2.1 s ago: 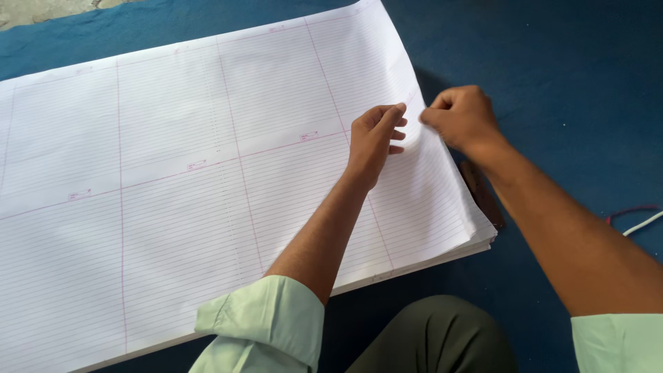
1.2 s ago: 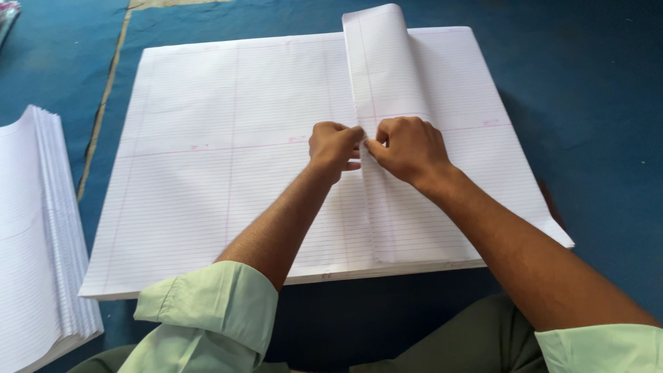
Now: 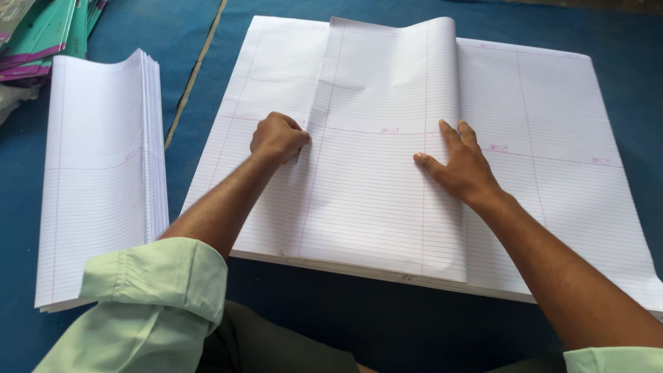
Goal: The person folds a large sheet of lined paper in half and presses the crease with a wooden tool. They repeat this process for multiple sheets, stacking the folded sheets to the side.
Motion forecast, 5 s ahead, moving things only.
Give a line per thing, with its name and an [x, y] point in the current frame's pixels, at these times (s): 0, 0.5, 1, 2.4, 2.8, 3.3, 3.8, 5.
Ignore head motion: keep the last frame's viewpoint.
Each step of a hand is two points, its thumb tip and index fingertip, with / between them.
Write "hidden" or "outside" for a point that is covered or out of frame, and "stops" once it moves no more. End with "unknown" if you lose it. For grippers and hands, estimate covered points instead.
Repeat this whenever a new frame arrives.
large sheet of lined paper: [357, 145] [314, 136] [290, 132] [285, 135] [296, 135] [305, 132] [323, 128] [407, 135]
left hand: [309, 139]/[301, 140] [240, 125]/[233, 125] [205, 119]/[197, 121] [191, 125]/[188, 126] [231, 117]/[238, 108] [338, 143]/[341, 143] [377, 163]/[382, 123] [454, 178]/[461, 135]
right hand: [416, 157]/[446, 126] [372, 150]/[399, 116] [344, 150]/[370, 117] [351, 139]/[367, 112] [354, 140]/[372, 114] [368, 139]/[385, 115] [379, 138]/[396, 111] outside

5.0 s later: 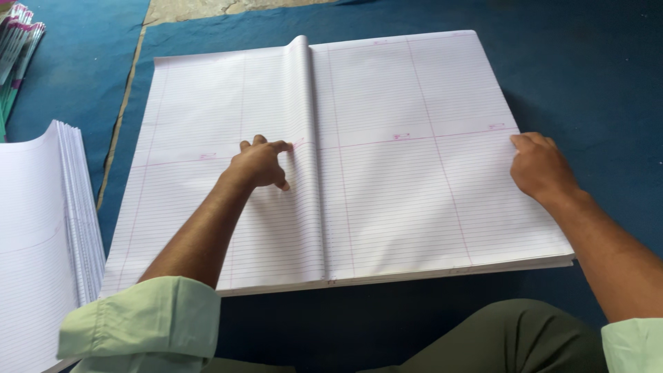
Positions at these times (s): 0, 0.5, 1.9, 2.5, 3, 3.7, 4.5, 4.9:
large sheet of lined paper: [228, 161] [249, 161] [223, 165] [207, 164] [203, 155] [203, 142] [201, 131] [202, 123]
dark wooden creasing tool: hidden [579, 217] [427, 145] [302, 188] [303, 168] [297, 103] [287, 57] [284, 40]
left hand: [286, 189]/[292, 146] [305, 189]/[310, 147] [282, 190]/[287, 147] [265, 190]/[269, 147] [258, 182]/[263, 142] [252, 169]/[258, 132] [245, 154]/[253, 121] [237, 141]/[253, 116]
right hand: [522, 150]/[515, 136] [556, 181]/[562, 169] [410, 144]/[404, 134] [285, 196]/[270, 179] [291, 179]/[278, 160] [284, 106]/[277, 91] [275, 56]/[275, 42] [273, 37]/[277, 25]

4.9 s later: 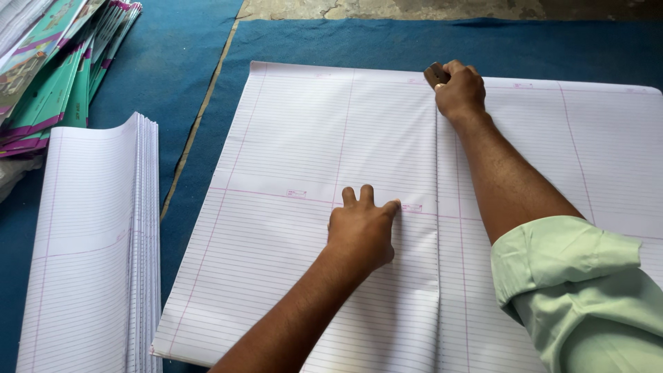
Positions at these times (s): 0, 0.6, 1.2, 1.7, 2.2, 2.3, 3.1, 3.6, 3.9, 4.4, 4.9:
large sheet of lined paper: [321, 203] [320, 207] [322, 223] [322, 241] [323, 253] [325, 254] [332, 249] [326, 252] [326, 252] [326, 252] [315, 253]
dark wooden creasing tool: [450, 89] [460, 103] [543, 239] outside hidden hidden hidden hidden outside outside outside
left hand: [368, 243]/[393, 203] [375, 252]/[399, 207] [406, 313]/[410, 245] outside/[391, 298] outside/[391, 325] outside/[393, 329] outside/[404, 319] outside/[393, 354] outside outside/[320, 357] outside/[308, 341]
right hand: [436, 84]/[444, 65] [439, 96]/[445, 74] [462, 178]/[457, 152] [478, 315]/[465, 276] outside outside outside outside outside outside/[533, 340] [450, 312]/[449, 327]

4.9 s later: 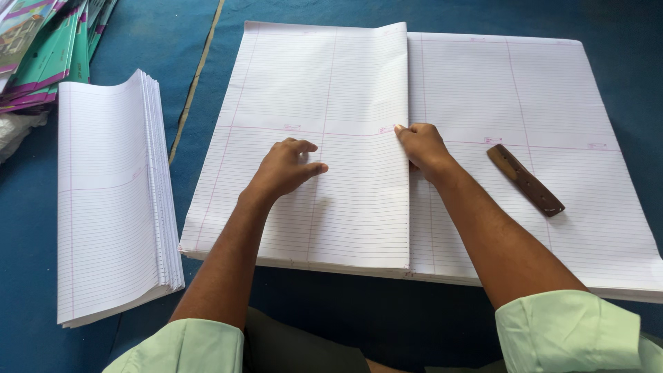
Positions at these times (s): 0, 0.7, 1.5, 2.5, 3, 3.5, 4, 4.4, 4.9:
large sheet of lined paper: [311, 140] [354, 137] [358, 138] [357, 129] [352, 131] [351, 133] stops
left hand: [327, 169]/[313, 152] [272, 150]/[253, 142] [271, 147]/[274, 144] [302, 143]/[293, 138] [315, 144]/[299, 137] [309, 144]/[298, 139] [302, 144]/[298, 139] [299, 142]/[298, 139] [310, 141]/[311, 147]
right hand: [397, 127]/[398, 143] [439, 119]/[438, 137] [421, 112]/[416, 104] [350, 143]/[369, 113] [340, 137]/[359, 113] [364, 132]/[374, 102] [358, 138]/[369, 108] [354, 141]/[368, 111] [346, 141]/[361, 112]

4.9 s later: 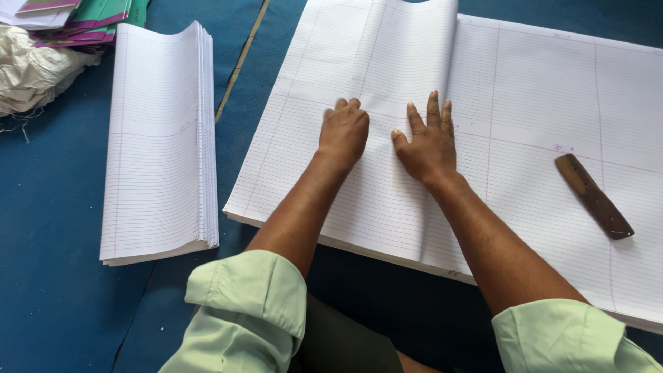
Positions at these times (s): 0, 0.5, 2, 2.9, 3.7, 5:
large sheet of lined paper: [388, 124] [386, 126] [359, 120] [360, 124] [360, 133] [362, 158]
dark wooden creasing tool: [594, 197] [594, 197] [543, 194] [408, 154] [411, 143] [426, 48]
left hand: [355, 127]/[355, 134] [385, 170]/[382, 123] [357, 165]/[368, 114] [357, 169]/[373, 117] [359, 180]/[365, 109] [357, 205]/[366, 129]
right hand: [393, 132]/[412, 104] [382, 132]/[411, 101] [528, 192]/[543, 173] [408, 157]/[396, 131] [414, 156]/[404, 130] [431, 59]/[436, 33]

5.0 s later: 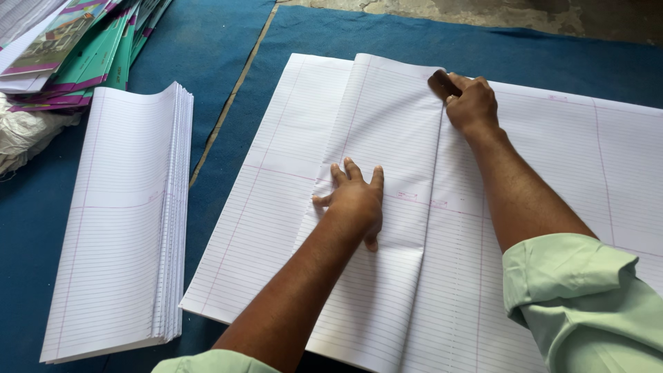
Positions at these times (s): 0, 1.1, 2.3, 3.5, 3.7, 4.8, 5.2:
large sheet of lined paper: [378, 197] [364, 191] [361, 164] [346, 153] [345, 154] [325, 150] [382, 150]
dark wooden creasing tool: [458, 100] [443, 121] [414, 227] [421, 235] [463, 214] [489, 223] [499, 227]
left hand: [375, 248]/[381, 166] [362, 239]/[368, 163] [365, 204]/[347, 156] [346, 194]/[330, 155] [339, 184]/[337, 166] [361, 162]/[363, 167] [401, 122]/[400, 137]
right hand: [446, 96]/[450, 70] [429, 123]/[425, 99] [408, 231]/[389, 209] [416, 234]/[402, 208] [455, 208]/[453, 181] [447, 192]/[455, 176] [431, 177]/[427, 184]

